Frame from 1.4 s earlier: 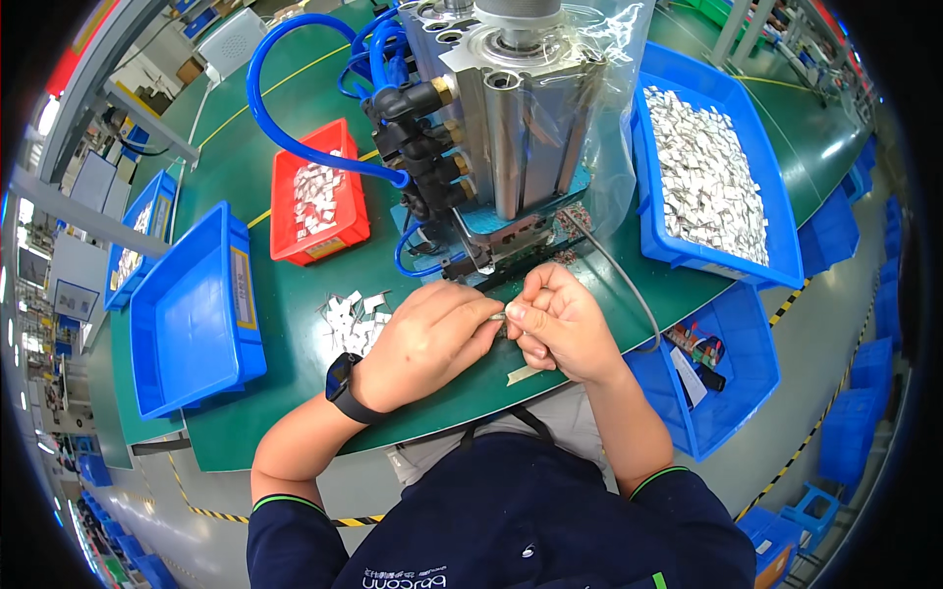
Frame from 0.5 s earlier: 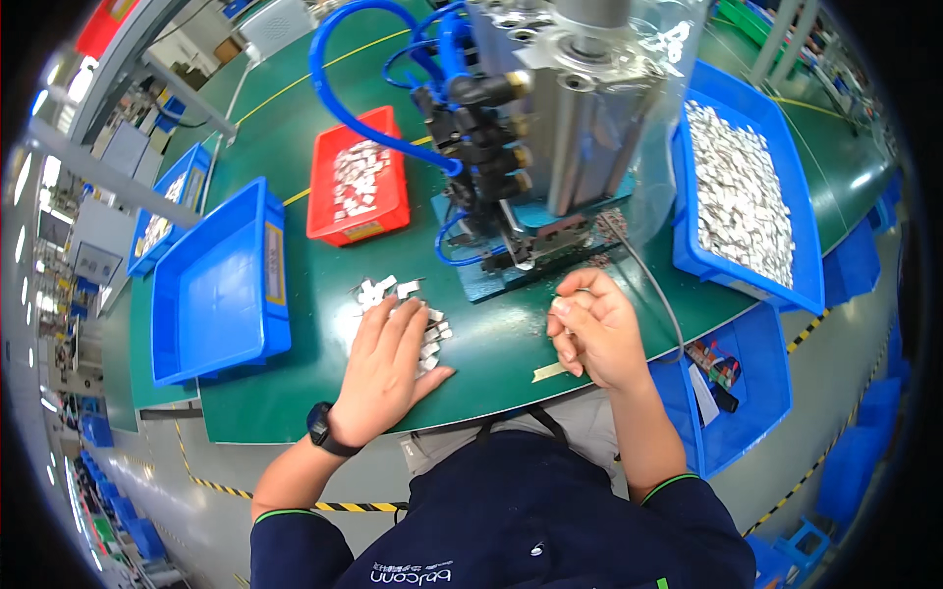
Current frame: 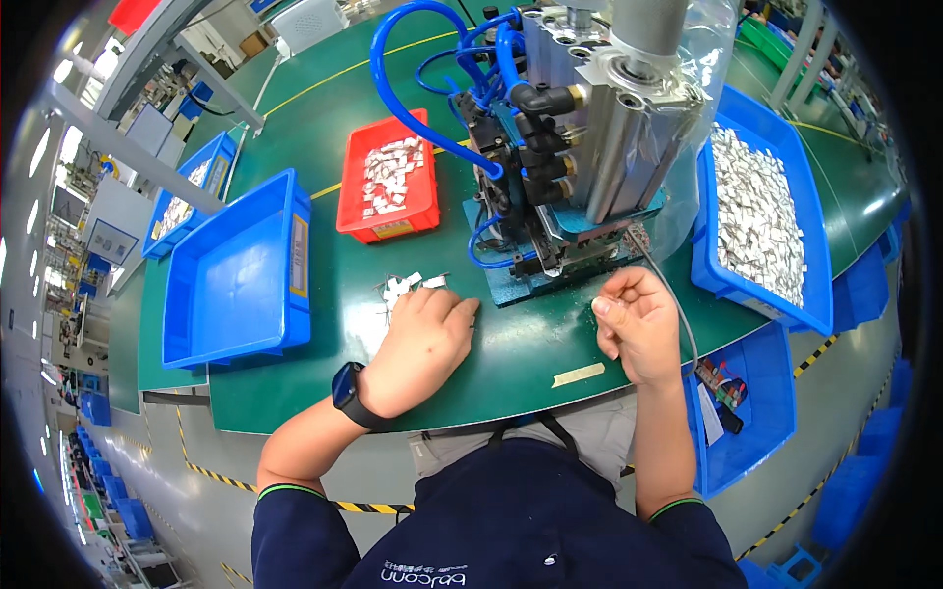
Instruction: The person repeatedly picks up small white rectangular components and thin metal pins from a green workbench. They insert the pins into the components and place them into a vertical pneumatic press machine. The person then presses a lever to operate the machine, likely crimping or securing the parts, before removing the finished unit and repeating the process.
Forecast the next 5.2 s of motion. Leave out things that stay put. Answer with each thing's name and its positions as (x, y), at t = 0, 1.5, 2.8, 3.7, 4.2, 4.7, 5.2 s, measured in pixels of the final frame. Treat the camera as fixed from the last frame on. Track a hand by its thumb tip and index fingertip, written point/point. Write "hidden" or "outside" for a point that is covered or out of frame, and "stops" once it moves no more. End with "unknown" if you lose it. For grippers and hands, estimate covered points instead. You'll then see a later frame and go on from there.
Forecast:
small white component with wire leads: hidden hidden (625, 284) (596, 308) (579, 300) (574, 296) (582, 281)
left hand: (464, 334)/(474, 303) (525, 348)/(557, 341) (595, 344)/(632, 310) (580, 303)/(589, 295) (564, 299)/(564, 288) (553, 299)/(563, 303) (551, 330)/(560, 344)
right hand: (602, 300)/(608, 287) (608, 411)/(616, 390) (639, 289)/(627, 300) (616, 295)/(610, 299) (591, 299)/(579, 303) (586, 283)/(585, 296) (593, 268)/(593, 285)

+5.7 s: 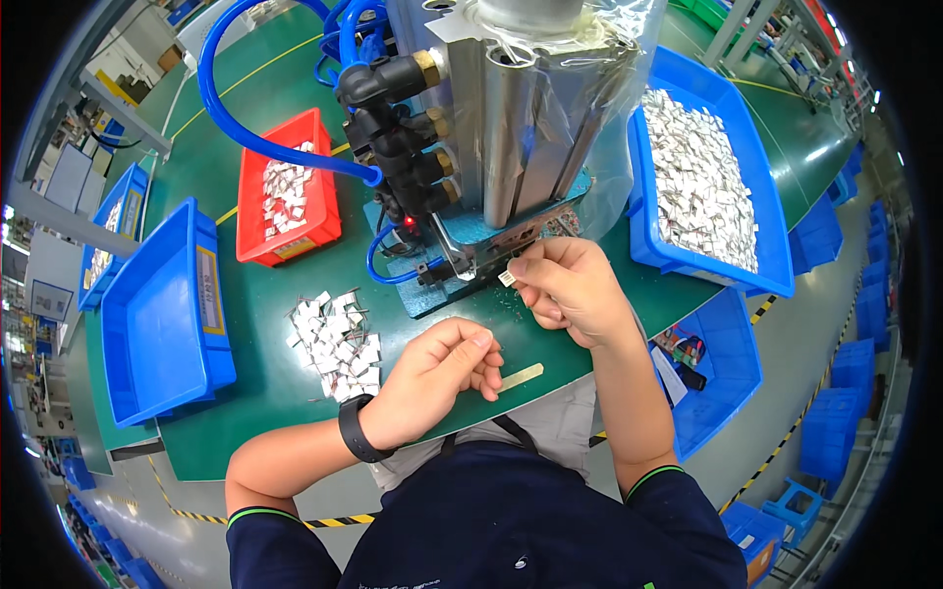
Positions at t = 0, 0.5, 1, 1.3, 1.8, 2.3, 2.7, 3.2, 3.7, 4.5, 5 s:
small white component with wire leads: (507, 277) (494, 307) (521, 308) (569, 313) hidden hidden hidden hidden hidden hidden hidden
small white component with wire leads: hidden hidden hidden hidden (355, 315) (369, 306) (490, 322) (492, 338) (495, 344) (495, 322) (493, 318)
thin wire pin: hidden hidden hidden hidden hidden hidden (476, 298) (509, 278) (513, 261) (508, 278) hidden
left hand: (480, 338)/(493, 352) (478, 320)/(493, 320) (492, 341)/(497, 332) (356, 328)/(352, 301) (355, 314)/(348, 305) (368, 319)/(373, 309) (476, 318)/(487, 309) (480, 331)/(488, 327) (485, 339)/(492, 333) (479, 317)/(485, 315) (477, 314)/(488, 311)
right hand: (517, 261)/(521, 278) (505, 299)/(505, 304) (522, 290)/(523, 295) (561, 273)/(560, 284) (532, 296)/(534, 298) (507, 330)/(506, 324) (501, 329)/(501, 332) (527, 282)/(531, 295) (527, 260)/(535, 275) (522, 289)/(518, 292) (501, 315)/(503, 323)

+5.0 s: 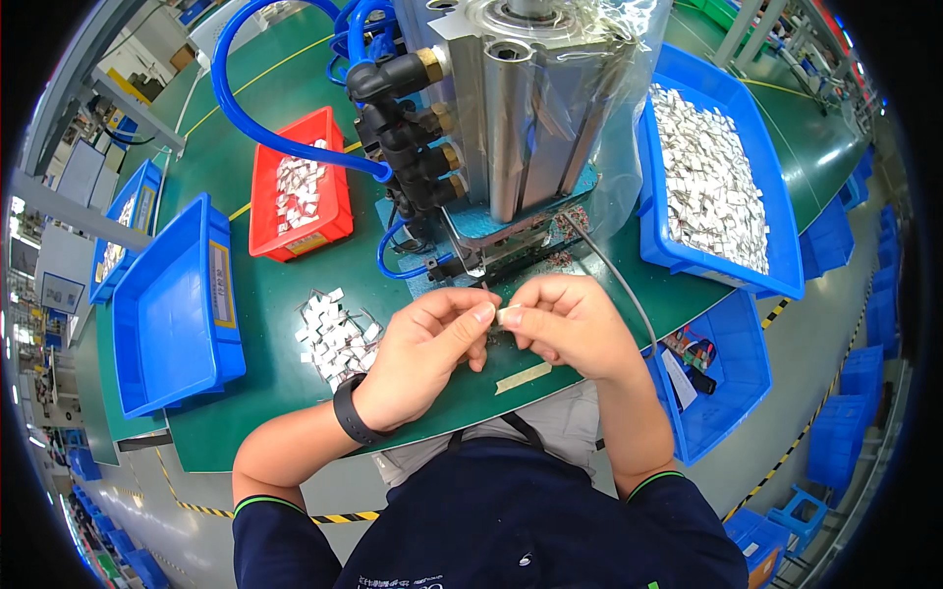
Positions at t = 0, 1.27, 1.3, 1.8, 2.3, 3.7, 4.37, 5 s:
small white component with wire leads: (501, 315) (519, 274) (518, 275) (520, 284) (517, 289) (558, 295) hidden hidden
small white component with wire leads: hidden hidden hidden hidden (454, 331) (526, 265) (530, 276) (542, 277)
left hand: (486, 311)/(497, 308) (457, 365)/(464, 344) (438, 369)/(444, 344) (382, 360)/(389, 334) (439, 340)/(438, 323) (490, 339)/(498, 328) (393, 371)/(401, 339) (387, 343)/(391, 323)
right hand: (509, 312)/(511, 320) (522, 267)/(526, 280) (522, 270)/(526, 281) (527, 277)/(519, 283) (520, 282)/(524, 285) (534, 260)/(548, 279) (535, 272)/(539, 280) (536, 284)/(535, 280)

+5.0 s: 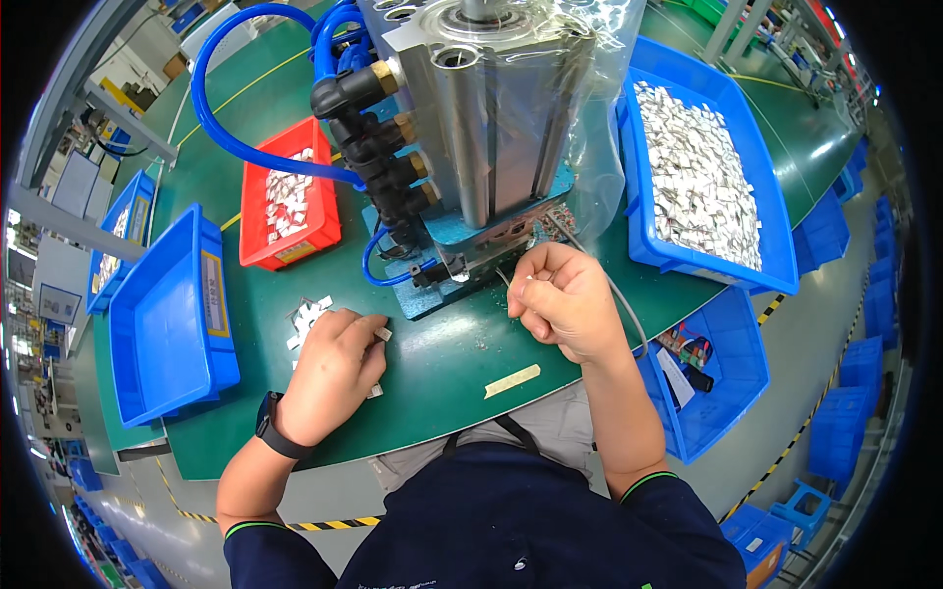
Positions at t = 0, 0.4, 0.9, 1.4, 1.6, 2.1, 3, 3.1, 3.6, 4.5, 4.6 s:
small white component with wire leads: hidden (370, 343) (469, 321) (483, 313) (498, 294) (494, 278) (487, 304) (482, 316) (481, 313) (533, 285) (536, 291)
left hand: (377, 349)/(380, 329) (375, 348)/(368, 340) (464, 321)/(470, 309) (467, 315)/(475, 308) (465, 326)/(466, 298) (474, 342)/(472, 295) (477, 333)/(472, 322) (470, 325)/(474, 326) (472, 322)/(476, 325) (475, 340)/(475, 346) (476, 346)/(478, 348)
right hand: (522, 288)/(521, 283) (522, 290)/(520, 284) (510, 301)/(500, 294) (494, 307)/(493, 312) (512, 285)/(512, 295) (508, 269)/(513, 285) (499, 294)/(502, 303) (492, 309)/(494, 314) (486, 305)/(490, 316) (544, 271)/(546, 285) (547, 276)/(548, 287)

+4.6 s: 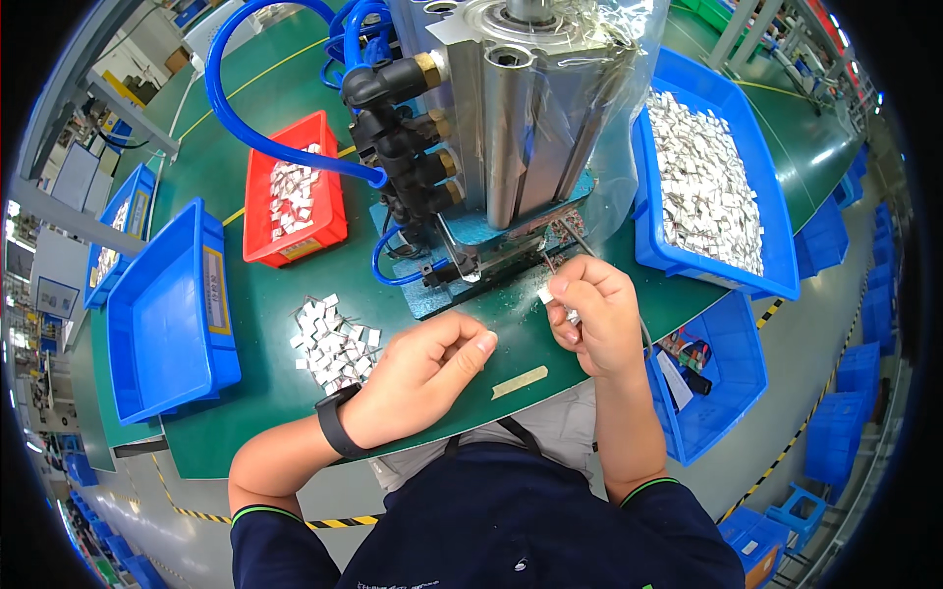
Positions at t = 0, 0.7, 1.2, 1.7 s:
small white component with wire leads: (545, 293) (568, 278) hidden hidden
left hand: (485, 348)/(485, 349) (517, 331)/(503, 248) (437, 398)/(429, 385) (395, 380)/(375, 328)
right hand: (556, 278)/(557, 289) (582, 267)/(577, 278) (671, 272)/(667, 286) (669, 257)/(680, 241)

